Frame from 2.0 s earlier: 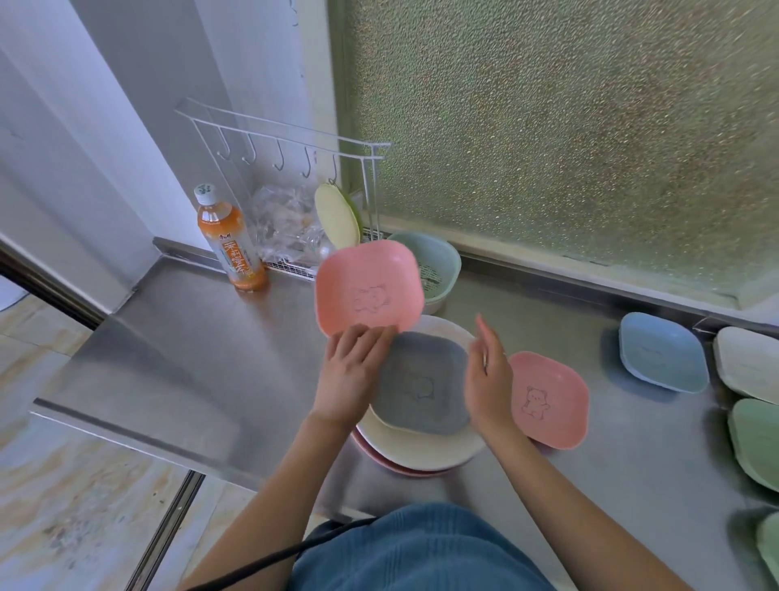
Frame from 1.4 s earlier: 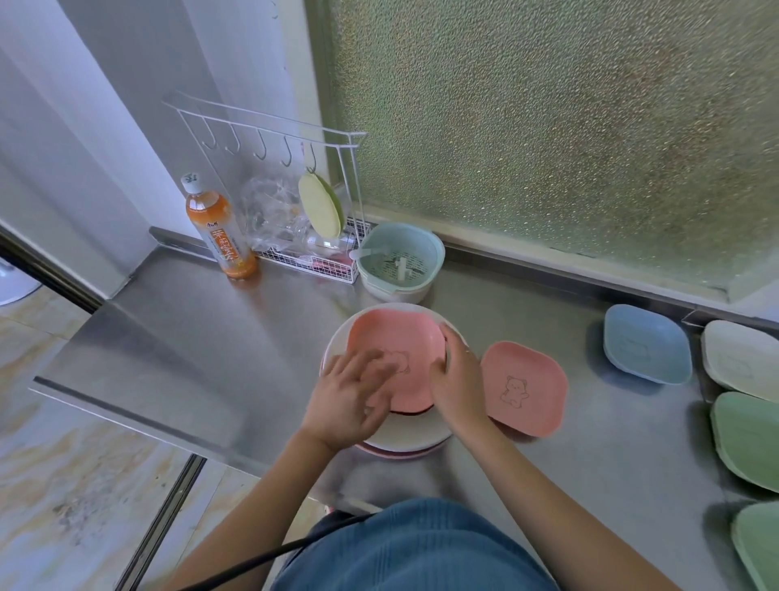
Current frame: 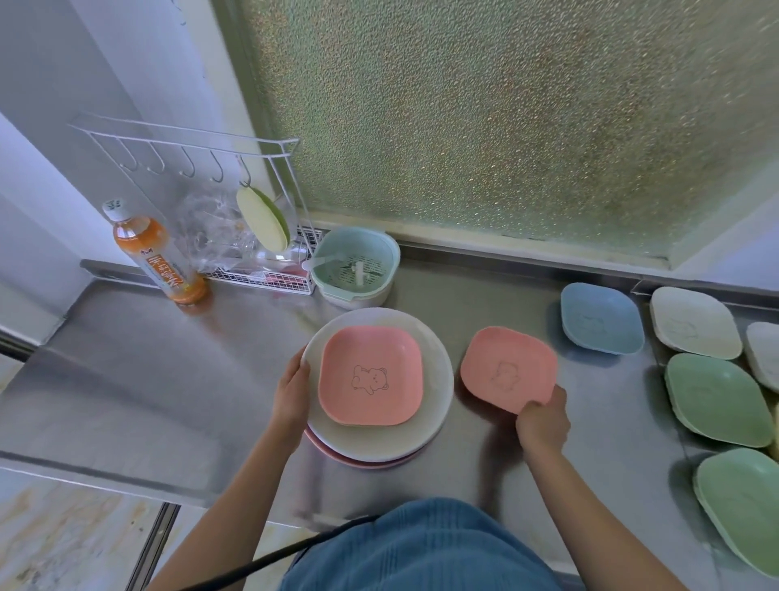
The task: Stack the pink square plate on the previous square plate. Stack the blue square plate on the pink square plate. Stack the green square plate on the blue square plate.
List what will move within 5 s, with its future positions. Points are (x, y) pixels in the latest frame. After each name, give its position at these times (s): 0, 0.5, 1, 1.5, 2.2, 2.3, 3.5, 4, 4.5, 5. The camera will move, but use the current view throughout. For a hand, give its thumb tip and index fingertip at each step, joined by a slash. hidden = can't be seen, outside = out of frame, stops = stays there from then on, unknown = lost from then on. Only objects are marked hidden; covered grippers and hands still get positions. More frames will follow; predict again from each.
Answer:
pink square plate: (509, 369) (510, 337) (525, 370) (522, 369) (522, 369) (522, 369) hidden hidden hidden hidden
light blue square plate: (601, 319) (601, 319) (601, 319) (601, 319) (600, 326) (596, 326) (514, 366) (573, 352) (591, 350) (591, 350)
green square plate: (718, 400) (718, 400) (718, 400) (718, 400) (718, 400) (718, 400) (718, 400) (718, 400) (701, 396) (713, 335)
stack of round plates: (377, 389) (377, 389) (377, 389) (377, 389) (377, 389) (377, 389) (377, 389) (572, 370) (599, 371) (599, 371)
left hand: (302, 364)/(314, 345) (402, 342)/(413, 325) (454, 345)/(460, 330) (474, 334)/(461, 333) (455, 349)/(459, 347) (456, 349)/(458, 347) (462, 345)/(458, 337) (517, 340)/(511, 327) (535, 340)/(527, 333) (533, 339)/(522, 332)
right hand: (541, 407)/(545, 392) (555, 380)/(579, 335) (575, 394)/(597, 352) (630, 365)/(634, 344) (610, 350)/(610, 351) (616, 341)/(617, 343) (614, 395)/(621, 384) (655, 389)/(633, 383) (689, 425)/(681, 417) (733, 380)/(733, 377)

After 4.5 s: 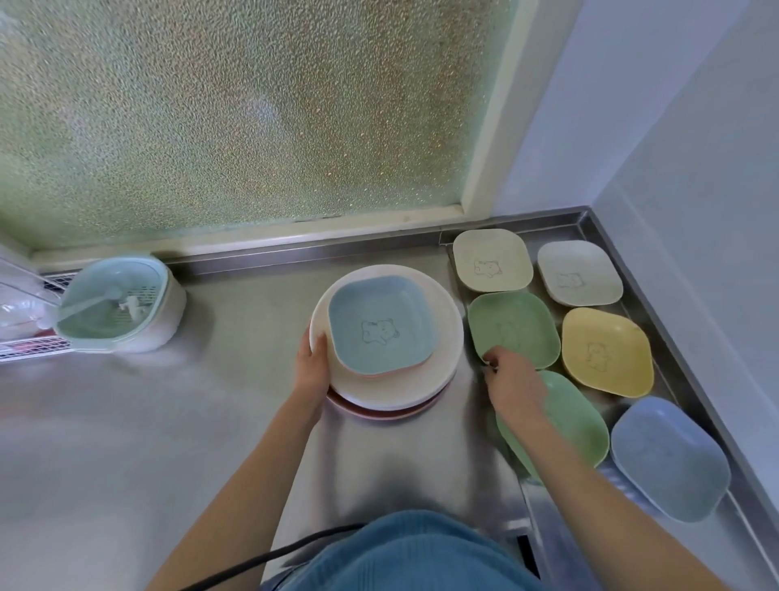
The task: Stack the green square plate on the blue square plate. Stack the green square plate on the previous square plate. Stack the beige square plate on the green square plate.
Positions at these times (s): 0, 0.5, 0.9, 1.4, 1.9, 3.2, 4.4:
green square plate: (512, 328) (476, 279) (389, 317) (385, 318) (383, 322) hidden hidden
green square plate: (564, 422) (564, 422) (564, 422) (564, 422) (558, 423) (381, 318) (386, 323)
left hand: (324, 330)/(326, 321) (319, 330)/(320, 323) (332, 304)/(326, 288) (331, 319)/(325, 290) (330, 321)/(328, 290) (328, 300)/(344, 298) (330, 303)/(333, 290)
right hand: (488, 366)/(484, 359) (472, 325)/(472, 322) (376, 376)/(378, 379) (399, 361)/(382, 345) (480, 412)/(493, 395) (344, 370)/(321, 325) (477, 306)/(487, 275)

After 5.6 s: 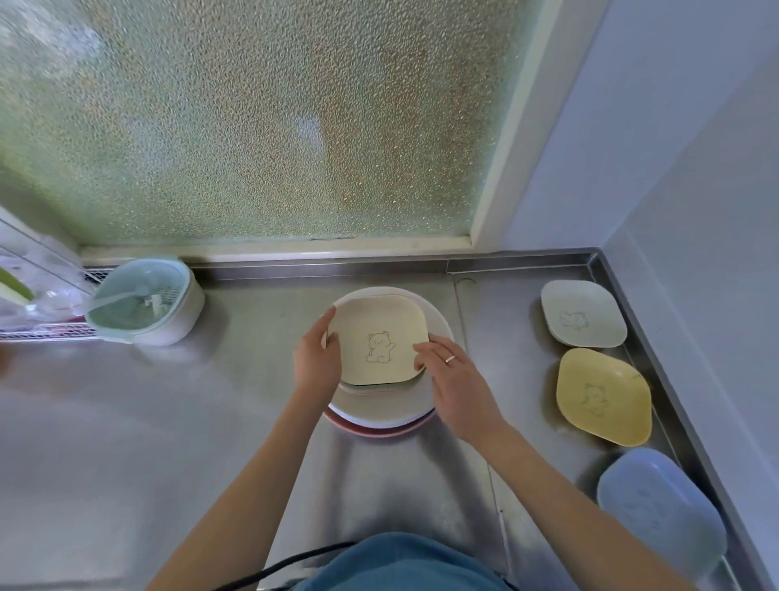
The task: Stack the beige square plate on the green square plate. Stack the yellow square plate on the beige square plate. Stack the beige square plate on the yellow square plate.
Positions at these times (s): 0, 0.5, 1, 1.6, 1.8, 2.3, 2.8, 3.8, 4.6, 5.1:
yellow square plate: (602, 396) (602, 396) (604, 396) (482, 312) (396, 305) (378, 335) (368, 347) (368, 347) (368, 347) hidden
beige square plate: (583, 313) (583, 313) (583, 313) (583, 313) (583, 313) (583, 313) (583, 313) (534, 317) (377, 321) (375, 335)
left hand: (332, 333)/(332, 307) (331, 334)/(326, 307) (325, 344)/(340, 333) (324, 343)/(334, 329) (322, 339)/(335, 325) (329, 326)/(336, 311) (319, 319)/(334, 315) (332, 308)/(332, 304) (324, 305)/(341, 308) (332, 314)/(340, 298)
right hand: (435, 371)/(417, 364) (430, 347)/(424, 316) (556, 424)/(568, 416) (456, 358)/(446, 332) (376, 359)/(357, 340) (349, 375)/(336, 360) (465, 297)/(469, 276) (526, 347)/(518, 343) (396, 369)/(396, 364) (399, 365)/(396, 341)

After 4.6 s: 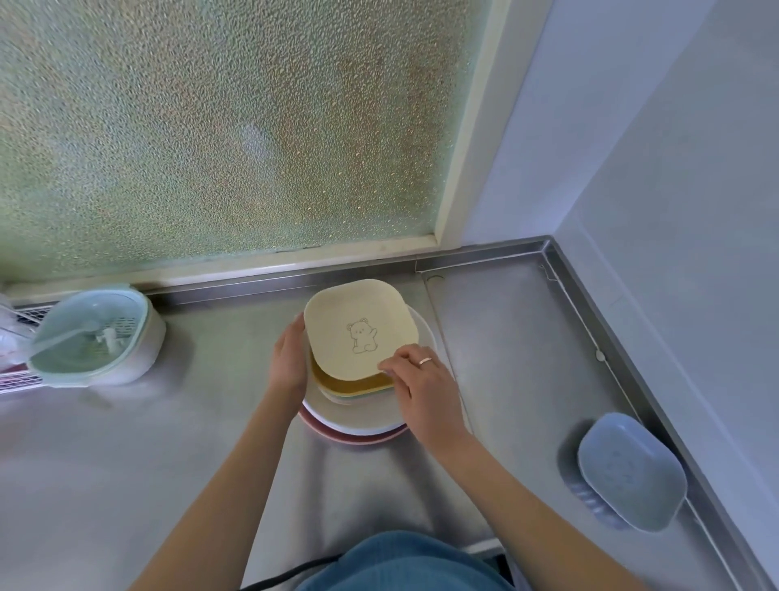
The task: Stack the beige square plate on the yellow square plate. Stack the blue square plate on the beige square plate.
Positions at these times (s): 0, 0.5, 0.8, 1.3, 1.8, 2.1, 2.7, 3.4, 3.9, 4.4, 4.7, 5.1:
beige square plate: (360, 329) (359, 344) (357, 344) (362, 345) (440, 352) (446, 353) (446, 353) hidden hidden hidden hidden hidden
gray-blue square plate: (632, 472) (632, 472) (632, 472) (632, 472) (632, 472) (636, 471) (600, 427) (446, 348) (442, 351) (447, 356) (441, 356) (379, 356)
stack of round plates: (366, 372) (366, 372) (366, 372) (363, 369) (428, 372) (436, 373) (436, 373) (436, 373) (436, 373) (438, 372) (436, 370) (380, 369)
left hand: (303, 319)/(320, 320) (313, 328)/(318, 309) (312, 326)/(321, 306) (319, 323)/(331, 327) (390, 329)/(389, 322) (402, 326)/(401, 329) (401, 329)/(415, 333) (401, 309)/(416, 314) (402, 328)/(394, 306) (383, 361)/(380, 340) (378, 366)/(379, 337) (318, 370)/(311, 353)
right hand: (386, 374)/(385, 369) (390, 370)/(383, 347) (398, 337)/(408, 305) (411, 345)/(423, 324) (490, 359)/(492, 347) (559, 449)/(586, 440) (573, 438)/(569, 434) (480, 395)/(472, 392) (493, 356)/(491, 324) (507, 362)/(502, 352) (507, 366)/(502, 352) (448, 349)/(441, 333)

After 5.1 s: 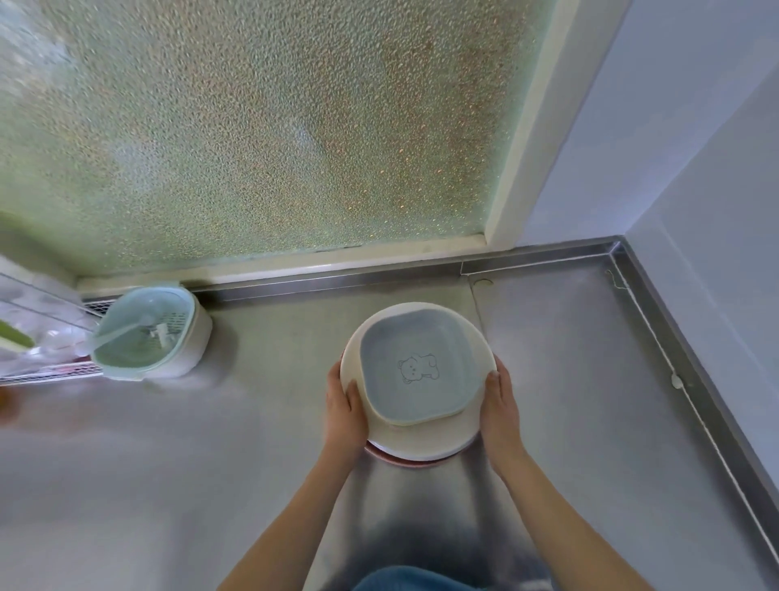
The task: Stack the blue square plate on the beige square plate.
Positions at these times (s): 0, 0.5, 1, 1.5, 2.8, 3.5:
gray-blue square plate: (417, 366) (273, 336) (230, 324) (195, 319) (218, 322) (216, 326)
stack of round plates: (417, 385) (290, 357) (256, 348) (238, 350) stops
left hand: (353, 381)/(348, 361) (228, 355)/(234, 348) (196, 346)/(211, 345) (203, 353)/(179, 333) (198, 304)/(216, 290) (194, 305)/(215, 290)
right hand: (494, 368)/(487, 348) (359, 344)/(360, 325) (323, 335)/(331, 318) (273, 267)/(262, 266) (298, 298)/(292, 292) (295, 301)/(291, 293)

